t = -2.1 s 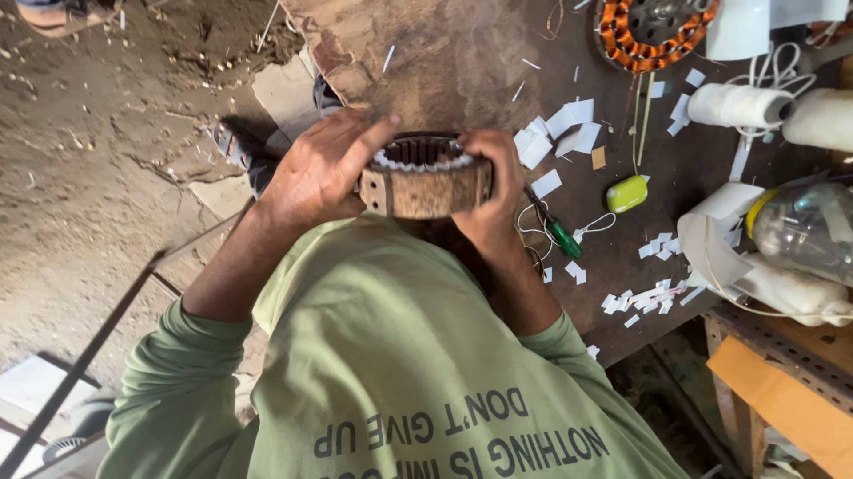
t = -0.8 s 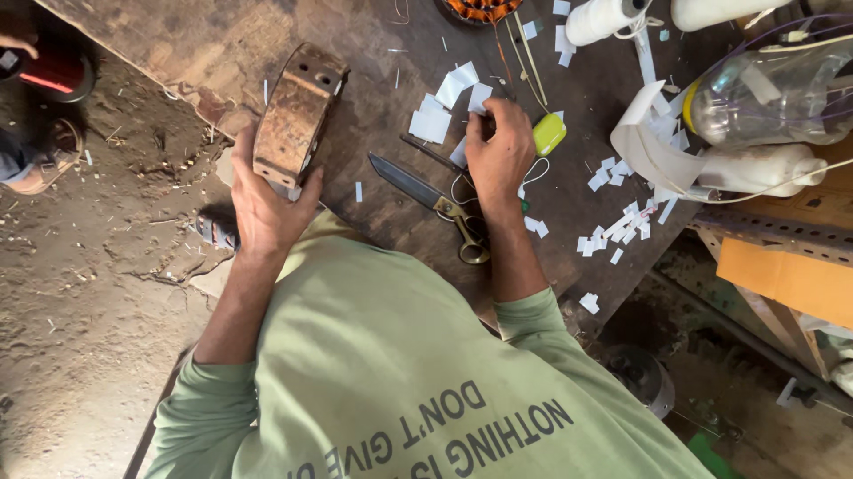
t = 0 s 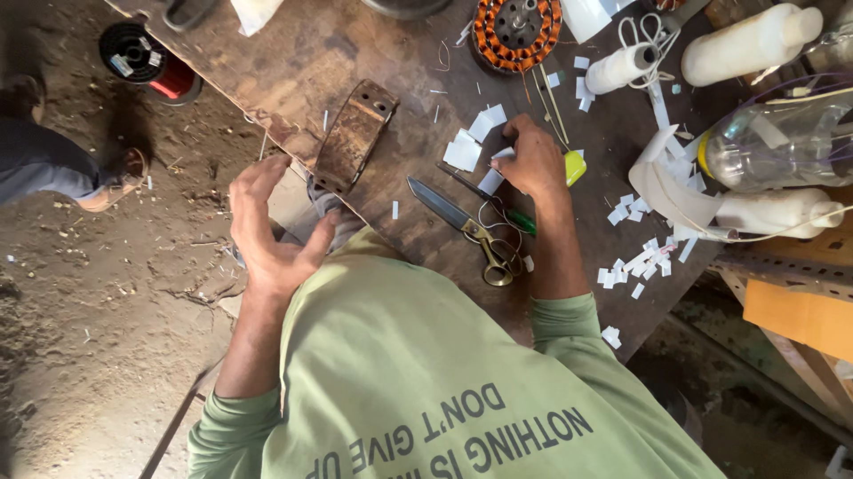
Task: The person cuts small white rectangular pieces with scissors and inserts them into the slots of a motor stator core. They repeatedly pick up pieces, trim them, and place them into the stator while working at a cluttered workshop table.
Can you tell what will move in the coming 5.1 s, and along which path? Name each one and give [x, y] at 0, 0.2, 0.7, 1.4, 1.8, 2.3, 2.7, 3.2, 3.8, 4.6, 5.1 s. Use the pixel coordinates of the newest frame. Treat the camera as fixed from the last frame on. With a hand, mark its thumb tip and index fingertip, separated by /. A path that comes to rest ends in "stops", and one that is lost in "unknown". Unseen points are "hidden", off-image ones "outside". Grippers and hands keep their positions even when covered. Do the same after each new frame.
rusty motor stator core: [355, 136] [355, 136] [355, 136] [355, 136] [355, 136] [355, 136] [355, 136] [355, 136] [355, 136] [355, 136] [335, 116]
brass-handled scissors: [471, 229] [471, 229] [469, 226] [467, 222] [483, 223] [452, 228] [440, 231] [437, 237] [464, 211] [444, 189] [444, 189]
small white paper piece: [504, 156] [487, 155] [426, 201] [374, 175] [346, 148] [350, 165] [339, 164] [335, 171] [366, 186] [421, 176] [374, 158]
left hand: [331, 213]/[281, 163] [357, 218]/[326, 178] [419, 211]/[420, 168] [389, 167]/[390, 148] [346, 132]/[355, 118] [351, 147]/[364, 126] [379, 164]/[370, 148] [378, 168]/[374, 153] [373, 178]/[370, 179] [414, 205]/[426, 172] [347, 156]/[314, 103]
right hand: [497, 163]/[509, 139] [489, 158]/[494, 152] [440, 199]/[452, 185] [495, 268]/[489, 238] [501, 258]/[516, 262] [521, 250]/[471, 268] [506, 257]/[464, 270] [483, 278]/[464, 276] [459, 241]/[478, 242] [427, 180]/[420, 163] [382, 180]/[380, 161]

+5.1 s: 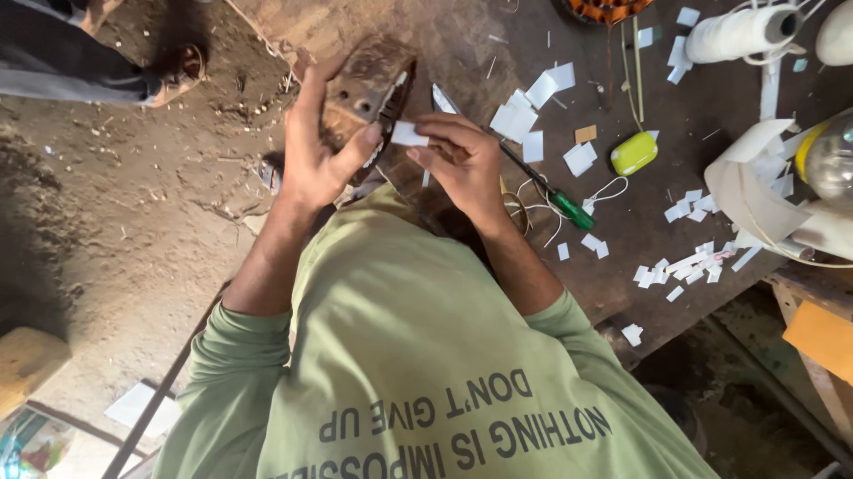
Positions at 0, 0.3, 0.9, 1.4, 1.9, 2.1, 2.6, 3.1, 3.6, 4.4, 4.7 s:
rusty motor stator core: [367, 96] [338, 99] [342, 102] [330, 110] [324, 109] [322, 108] [329, 102] [331, 108] [343, 97] [356, 103] [368, 100]
small white paper piece: [409, 134] [383, 132] [382, 138] [382, 131] [385, 137] [378, 144] [376, 130] hidden hidden hidden hidden
left hand: [379, 127]/[346, 54] [335, 128]/[303, 58] [346, 142]/[312, 74] [326, 133]/[289, 71] [327, 138]/[292, 70] [329, 138]/[294, 71] [342, 151]/[309, 80] [324, 144]/[306, 67] [334, 110]/[318, 49] [358, 119]/[333, 52] [387, 105]/[353, 48]
right hand: [416, 150]/[417, 128] [389, 144]/[392, 136] [395, 140]/[400, 141] [393, 132]/[399, 137] [394, 151]/[393, 138] [388, 143]/[385, 133] [371, 133]/[410, 90] [379, 144]/[412, 90] [388, 138]/[406, 126] [497, 118]/[504, 107] [514, 137]/[528, 109]

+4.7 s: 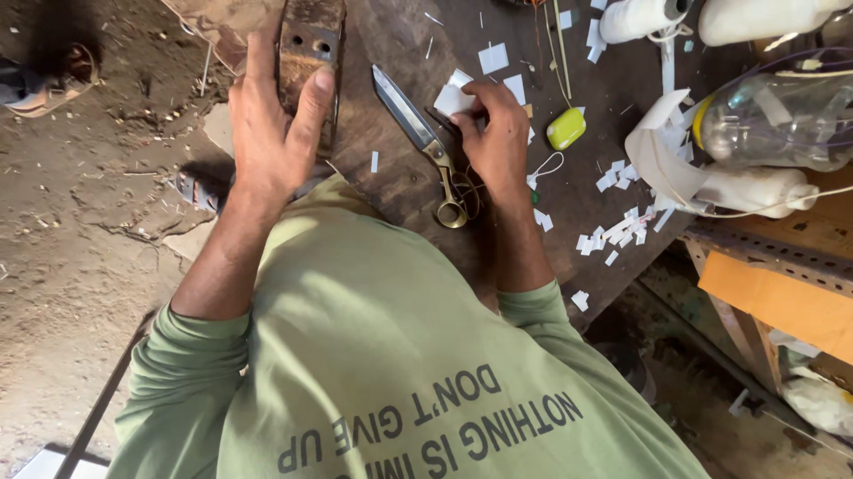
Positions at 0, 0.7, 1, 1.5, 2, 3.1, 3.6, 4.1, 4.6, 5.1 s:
rusty motor stator core: [309, 69] [319, 45] [308, 23] stops
brass-handled scissors: [433, 150] [433, 150] [433, 150] [433, 152] [449, 162] [424, 195] [426, 195] [423, 198] [425, 190] [454, 195]
small white paper piece: [456, 96] [493, 110] [476, 109] [393, 149] [338, 87] [314, 104] [314, 107] [317, 110] [324, 100] [313, 68]
left hand: [329, 76]/[285, 17] [337, 79]/[279, 3] [362, 119]/[327, 62] [384, 134]/[404, 115] [348, 72]/[349, 51] [356, 111]/[347, 98] [355, 113]/[346, 94] [358, 119]/[352, 97] [358, 104]/[358, 84] [319, 68]/[321, 19]
right hand: [455, 116]/[466, 86] [495, 109]/[494, 78] [487, 118]/[480, 109] [446, 201]/[446, 168] [473, 203]/[468, 213] [493, 235]/[441, 244] [500, 233]/[444, 246] [464, 255]/[444, 251] [452, 249]/[447, 244] [510, 245]/[463, 250]

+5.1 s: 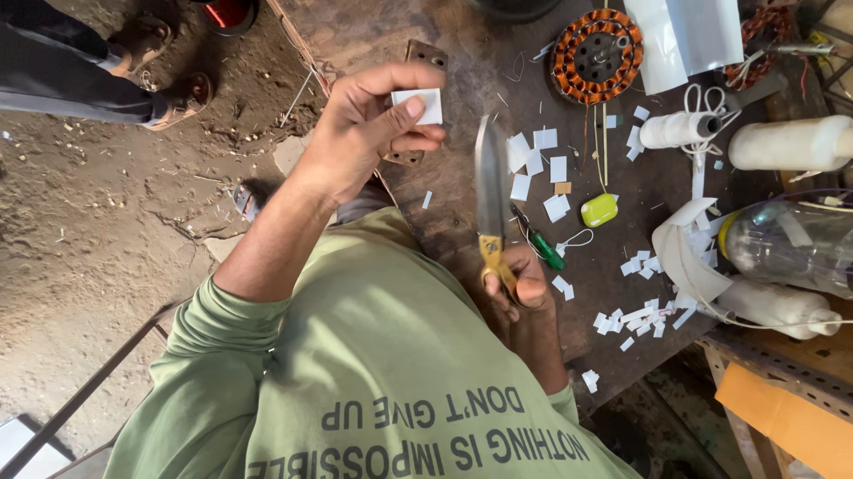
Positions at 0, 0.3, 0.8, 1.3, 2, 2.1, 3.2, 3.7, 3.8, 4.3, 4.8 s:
brass-handled scissors: [490, 243] [471, 247] [466, 247] [462, 246] [463, 245] [462, 245] [461, 243] [472, 232] [479, 225] [458, 202] [458, 202]
small white paper piece: [417, 106] [431, 133] [415, 140] [411, 141] [410, 140] [410, 140] [411, 141] [398, 130] [392, 134] [459, 275] [445, 206]
left hand: [421, 108]/[432, 75] [426, 120]/[442, 104] [439, 155]/[438, 135] [440, 157]/[440, 141] [440, 156]/[436, 136] [440, 156]/[436, 137] [443, 155]/[437, 138] [433, 130]/[436, 115] [428, 130]/[429, 123] [449, 278]/[457, 277] [430, 202]/[425, 197]
right hand: [537, 290]/[491, 290] [539, 292]/[478, 296] [525, 285]/[474, 288] [506, 288]/[473, 288] [499, 289]/[475, 289] [488, 290]/[475, 289] [487, 287]/[472, 288] [469, 272]/[478, 276] [467, 260]/[481, 265] [445, 249]/[431, 241] [478, 217]/[472, 209]

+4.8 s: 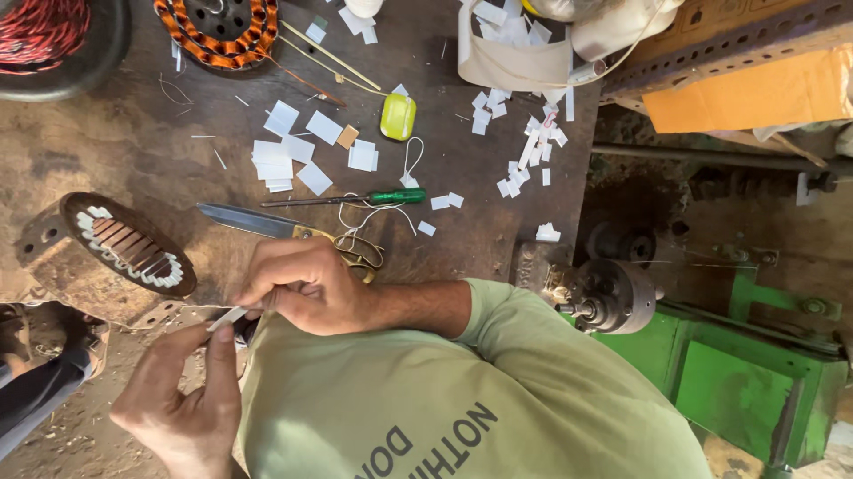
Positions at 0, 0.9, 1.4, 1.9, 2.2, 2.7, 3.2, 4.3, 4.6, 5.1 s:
rusty motor stator core: [109, 255] [109, 255] [109, 255] [64, 287] [68, 283] [55, 284] [49, 275] [114, 256] [124, 259] [103, 258]
small white paper piece: [228, 318] [198, 325] [222, 257] [189, 261] [169, 264] [166, 262] [161, 272] hidden hidden hidden
left hand: [220, 322]/[208, 326] [200, 335]/[187, 334] [245, 315]/[99, 274] [47, 322]/outside [56, 308]/outside [54, 305]/outside [65, 308]/outside [133, 282]/[42, 233] [135, 283]/[40, 242] [220, 301]/[189, 293]
right hand: [264, 292]/[245, 300] [221, 332]/[217, 320] [252, 262]/[250, 257] [200, 262]/[204, 255] [177, 262]/[182, 256] [188, 280]/[172, 261] [179, 269]/[172, 262] [263, 169]/[246, 142] [272, 161]/[252, 148] [226, 276]/[216, 260]

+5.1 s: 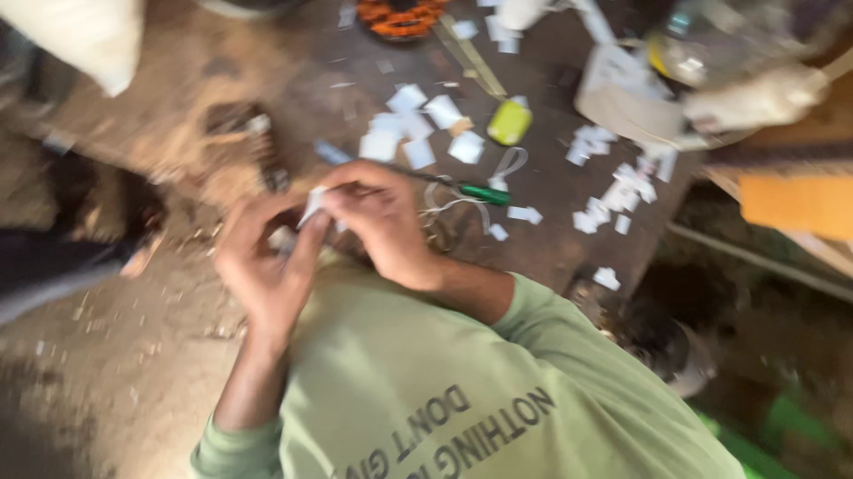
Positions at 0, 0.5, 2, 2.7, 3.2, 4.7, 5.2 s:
rusty motor stator core: [244, 153] [244, 153] [244, 153] [244, 153] [244, 153] [222, 182] [222, 183]
brass-handled scissors: [349, 162] [392, 195] [380, 251] [383, 250] [396, 194] [373, 187] [373, 187]
small white paper piece: [313, 204] [287, 217] [239, 221] [240, 222] [290, 249] [279, 194] [285, 189]
left hand: [320, 217]/[300, 200] [282, 223]/[283, 189] [272, 217]/[260, 210] [277, 216]/[268, 204] [297, 251]/[293, 256] [245, 204]/[184, 158] [237, 204]/[171, 160]
right hand: [329, 200]/[326, 183] [389, 237]/[389, 218] [435, 268]/[410, 288] [412, 293]/[418, 286] [410, 246]/[418, 227] [295, 193]/[297, 193] [290, 186]/[297, 189]

